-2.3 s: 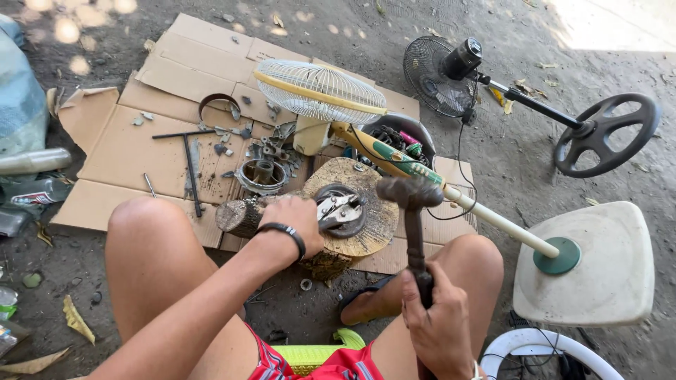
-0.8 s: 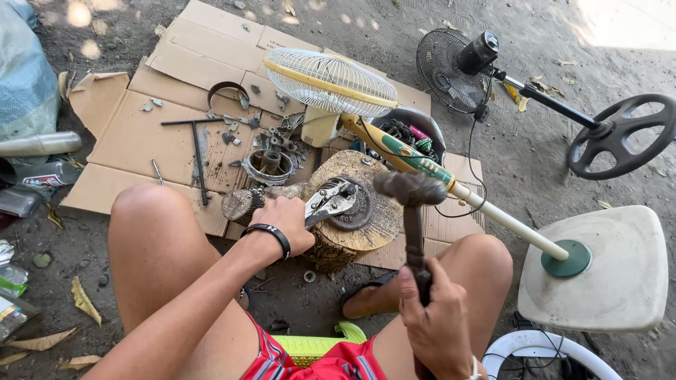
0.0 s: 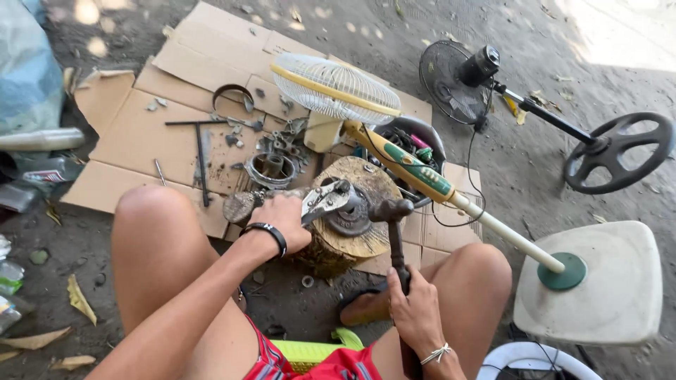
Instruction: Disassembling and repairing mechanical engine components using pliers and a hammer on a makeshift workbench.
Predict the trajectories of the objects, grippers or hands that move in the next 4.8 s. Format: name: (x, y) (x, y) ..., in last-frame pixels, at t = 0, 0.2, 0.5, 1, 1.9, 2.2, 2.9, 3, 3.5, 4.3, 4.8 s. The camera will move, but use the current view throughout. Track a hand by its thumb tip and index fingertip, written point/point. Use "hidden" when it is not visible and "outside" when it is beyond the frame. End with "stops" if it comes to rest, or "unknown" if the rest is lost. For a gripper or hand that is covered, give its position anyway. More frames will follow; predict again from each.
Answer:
ball-peen hammer: (397, 253) (401, 258) (388, 261) (398, 269) (402, 266) (418, 265) (390, 270) (394, 272) (407, 215) (384, 223) (384, 223)
locking pliers gripping a chisel: (320, 204) (319, 209) (331, 224) (328, 220) (339, 219) (335, 217) (333, 217) (336, 220) (329, 222) (332, 221) (336, 219)
left hand: (291, 231)/(288, 220) (291, 242)/(290, 234) (300, 259)/(301, 254) (300, 249)/(296, 241) (308, 243)/(299, 230) (309, 241)/(303, 231) (311, 244)/(303, 234) (308, 244)/(302, 234) (304, 250)/(295, 242) (309, 247)/(296, 238) (307, 246)/(298, 236)
right hand: (390, 273)/(392, 282) (392, 267)/(392, 284) (379, 267)/(379, 283) (391, 276)/(385, 287) (392, 285)/(395, 292) (407, 286)/(408, 293) (388, 292)/(393, 300) (389, 291)/(390, 302) (393, 215)/(395, 232) (378, 224)/(377, 238) (379, 226)/(376, 240)

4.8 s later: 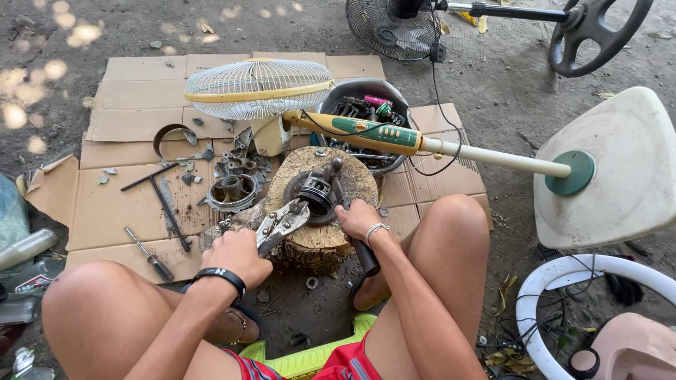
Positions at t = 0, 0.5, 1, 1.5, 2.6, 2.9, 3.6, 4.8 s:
ball-peen hammer: (345, 206) (345, 199) (352, 215) (349, 238) (351, 189) (348, 198) (357, 211) (345, 231)
locking pliers gripping a chisel: (280, 224) (278, 221) (273, 218) (266, 222) (250, 241) (242, 213) (261, 224) (228, 223)
left hand: (255, 261)/(250, 253) (255, 255)/(249, 247) (261, 247)/(249, 240) (268, 247)/(251, 235) (233, 284)/(233, 282) (243, 256)/(243, 252) (249, 265)/(249, 266) (232, 264)/(230, 263)
right hand: (340, 211)/(345, 224) (334, 206)/(342, 216) (344, 247)/(348, 240) (349, 261)/(361, 260) (345, 193)/(347, 207) (342, 199)/(345, 212) (353, 212)/(353, 223) (337, 234)/(345, 248)

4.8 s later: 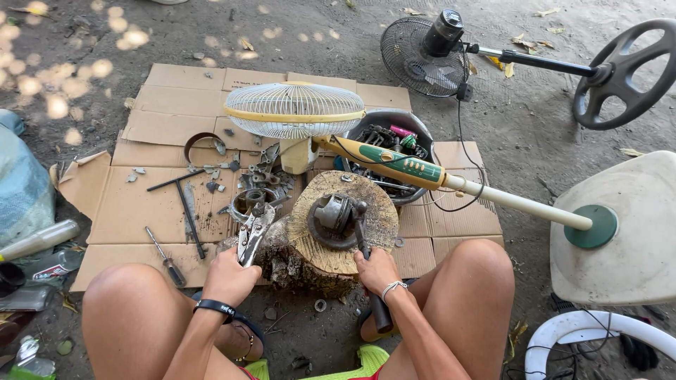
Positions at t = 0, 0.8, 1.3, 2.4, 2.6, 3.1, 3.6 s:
locking pliers gripping a chisel: (254, 232) (234, 231) (215, 225) (187, 209) (213, 230) (209, 241) (214, 245)
left hand: (252, 272)/(249, 271) (251, 255)/(243, 262) (224, 226)/(226, 232) (194, 223)/(180, 220) (207, 252)/(193, 243) (229, 259)/(223, 258) (265, 244)/(267, 233)
right hand: (356, 254)/(362, 268) (353, 258)/(361, 268) (357, 262)/(362, 276) (360, 268)/(367, 278) (366, 271)/(375, 276) (360, 265)/(367, 276) (358, 262)/(365, 275)

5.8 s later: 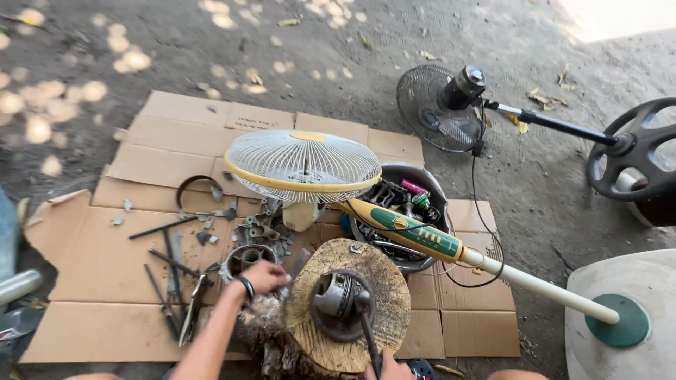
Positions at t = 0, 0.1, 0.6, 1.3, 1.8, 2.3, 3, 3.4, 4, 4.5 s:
ball-peen hammer: (372, 343) (367, 342) (364, 358) (388, 340) (372, 342) (367, 356) (367, 359) (365, 365) (384, 353) (384, 353)
metal engine piston: (337, 294) (337, 294) (337, 294) (332, 289) (336, 292) (336, 291) (337, 285) (336, 288) (344, 297) (333, 313)
flat metal blade: (298, 265) (297, 297) hidden hidden hidden hidden hidden hidden hidden hidden
left hand: (289, 279)/(288, 276) (295, 309)/(293, 303) (313, 315)/(294, 274) (316, 309)/(323, 301) (321, 314)/(323, 295) (325, 311)/(321, 293) (332, 305)/(323, 289) (327, 298)/(328, 295) (318, 307)/(319, 300) (293, 305)/(297, 304)
right hand: (369, 364)/(380, 363) (366, 361)/(376, 367) (359, 372)/(370, 372) (396, 319)/(382, 332) (366, 337)/(372, 357) (354, 335)/(364, 340) (349, 337)/(358, 342) (348, 337)/(356, 341) (344, 318)/(363, 287) (328, 342)/(346, 301)

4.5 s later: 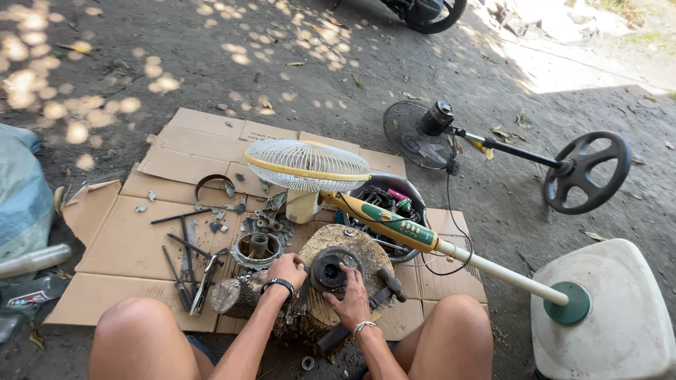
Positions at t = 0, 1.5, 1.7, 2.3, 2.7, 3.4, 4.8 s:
locking pliers gripping a chisel: (204, 285) (201, 260) (214, 213) (331, 249) (315, 259) (259, 277) (243, 277)
flat metal blade: hidden (314, 282) (323, 268) hidden hidden (306, 284) (306, 284)
left hand: (298, 268)/(300, 269) (195, 268)/(188, 275) (205, 218)/(214, 233) (313, 266)/(318, 277) (319, 261)/(303, 267) (266, 263)/(276, 264) (260, 294)/(243, 295)
right hand: (327, 297)/(342, 264) (319, 298)/(322, 294) (316, 286)/(318, 283) (324, 266)/(322, 268) (312, 281)/(318, 274) (277, 302)/(268, 310) (270, 322)/(263, 305)

